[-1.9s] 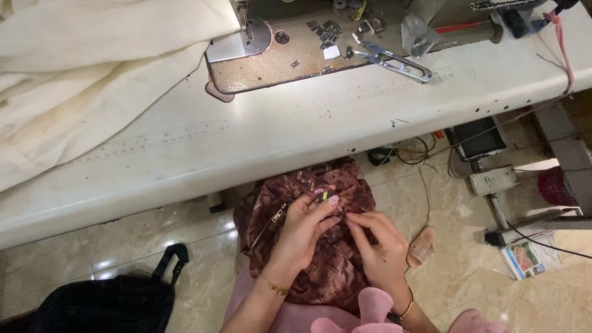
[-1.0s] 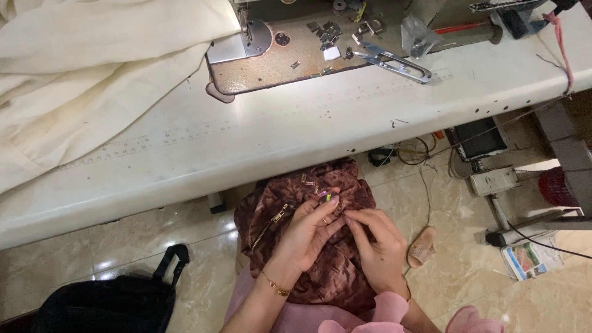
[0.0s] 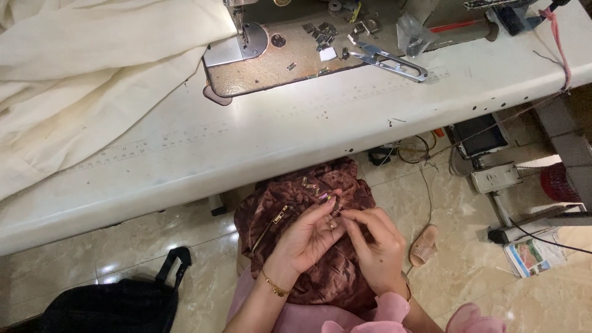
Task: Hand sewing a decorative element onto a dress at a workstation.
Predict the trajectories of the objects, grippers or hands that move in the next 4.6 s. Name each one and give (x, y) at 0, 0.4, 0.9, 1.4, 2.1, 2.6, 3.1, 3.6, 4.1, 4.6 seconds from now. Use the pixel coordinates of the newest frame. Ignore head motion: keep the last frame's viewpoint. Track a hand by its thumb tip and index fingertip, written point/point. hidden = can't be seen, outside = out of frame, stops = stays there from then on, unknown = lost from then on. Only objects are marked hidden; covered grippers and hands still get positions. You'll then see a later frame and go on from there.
sewing needle with thread: (339, 214) (345, 210) (336, 209) (342, 208) (340, 211) (338, 213) (338, 209) (338, 206) (352, 205) (354, 224)
left hand: (329, 201)/(340, 194) (332, 202)/(331, 190) (333, 201)/(329, 194) (334, 203)/(326, 194) (324, 194)/(322, 185) (332, 203)/(321, 193) (327, 199)/(314, 195) (328, 199)/(319, 191) stops
right hand: (348, 221)/(348, 210) (351, 215)/(356, 208) (341, 217)/(343, 208) (365, 218)/(365, 215) (406, 215)/(405, 212) (345, 217)/(348, 212) (506, 226)/(492, 233) (342, 211)/(346, 199) (355, 208)/(358, 204) (361, 224)/(363, 221)

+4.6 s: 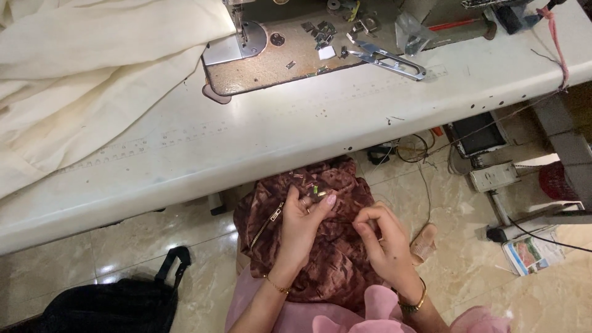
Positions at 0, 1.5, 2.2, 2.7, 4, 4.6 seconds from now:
sewing needle with thread: (353, 222) (351, 228) (349, 216) (347, 209) (338, 217) (339, 218)
left hand: (329, 197)/(321, 189) (328, 195)/(321, 187) (315, 201)/(328, 201) (323, 212)/(332, 206) (328, 218)/(331, 223) (330, 219)/(330, 224)
right hand: (360, 222)/(362, 218) (356, 232)/(359, 227) (364, 218)/(358, 205) (358, 217)/(356, 203) (341, 230)/(338, 209) (343, 228)/(341, 207)

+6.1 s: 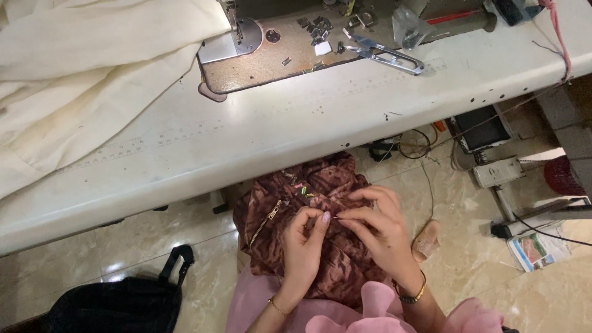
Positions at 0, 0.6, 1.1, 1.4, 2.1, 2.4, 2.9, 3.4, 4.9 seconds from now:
left hand: (326, 215)/(326, 221) (297, 196)/(309, 200) (310, 198)/(322, 197) (310, 196)/(324, 194) (312, 197)/(326, 197) (313, 197)/(324, 199) (315, 200)/(323, 205) (316, 203)/(324, 211) (323, 209)/(327, 206)
right hand: (345, 223)/(343, 212) (349, 224)/(353, 219) (340, 221)/(353, 229) (338, 219)/(350, 230) (338, 221)/(349, 229) (338, 220)/(349, 228) (334, 220)/(348, 227) (333, 224)/(350, 201) (329, 199)/(325, 203)

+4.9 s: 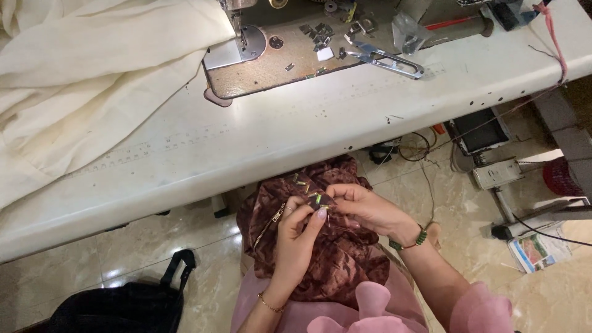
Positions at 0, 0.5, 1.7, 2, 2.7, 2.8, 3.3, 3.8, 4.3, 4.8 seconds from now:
sewing needle with thread: (328, 218) (374, 174) (342, 190) (338, 192) (388, 162) (382, 161) (346, 201) (353, 217) (354, 208) (337, 90)
left hand: (324, 213)/(327, 210) (312, 205)/(322, 218) (299, 204)/(304, 202) (300, 204)/(309, 203) (305, 207)/(313, 193) (303, 206)/(313, 191) (307, 211)/(311, 206) (310, 198)/(328, 189) (292, 187)/(317, 176) (313, 194)/(326, 180)
right hand: (329, 203)/(325, 207) (379, 170)/(375, 172) (350, 189)/(338, 185) (347, 190)/(344, 191) (389, 166)/(390, 169) (383, 165)/(383, 162) (350, 204)/(352, 200) (359, 221)/(360, 216) (360, 212)/(359, 210) (344, 101)/(339, 85)

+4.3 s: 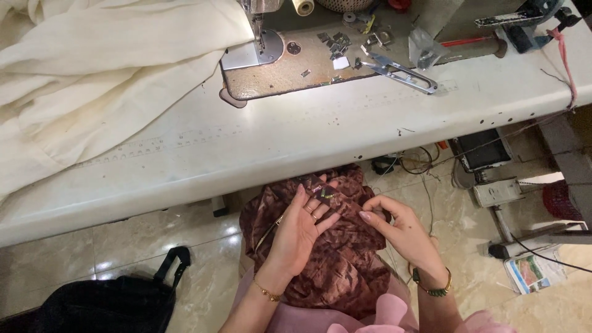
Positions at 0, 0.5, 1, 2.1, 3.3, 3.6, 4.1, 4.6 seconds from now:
sewing needle with thread: (358, 212) (350, 94) (337, 86) (337, 220) (335, 217) (340, 208) (338, 218) (339, 217)
left hand: (299, 187)/(324, 178) (320, 195)/(333, 182) (328, 202)/(337, 191) (325, 214)/(337, 219) (331, 220)/(339, 217) (331, 218)/(338, 214) (332, 220)/(334, 217) (334, 222)/(331, 211)
right hand: (364, 215)/(363, 214) (357, 105)/(352, 90) (347, 95)/(344, 85) (343, 221)/(350, 219) (341, 217)/(345, 215) (347, 211)/(345, 208) (342, 220)/(350, 218) (343, 221)/(349, 220)

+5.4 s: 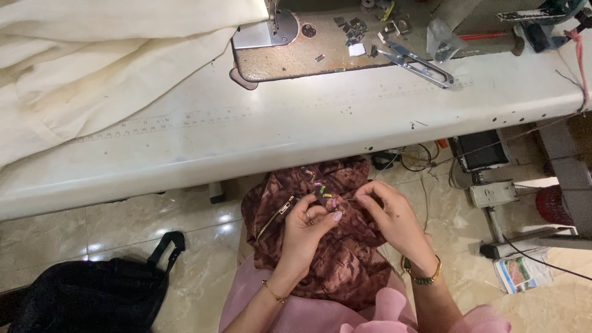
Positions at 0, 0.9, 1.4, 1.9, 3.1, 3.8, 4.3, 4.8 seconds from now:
sewing needle with thread: (353, 197) (344, 202) (342, 202) (343, 203) (336, 209) stops
left hand: (336, 214)/(328, 195) (336, 219)/(319, 192) (336, 219)/(320, 192) (336, 219)/(320, 193) (331, 213)/(316, 190) (330, 212)/(315, 193) (332, 221)/(336, 212) (334, 219)/(335, 214)
right hand: (360, 197)/(360, 195) (348, 202)/(347, 200) (348, 203)/(347, 202) (347, 204)/(346, 203) (340, 211)/(345, 211) (340, 211)/(343, 208) (348, 212)/(346, 213) (343, 215)/(344, 219)

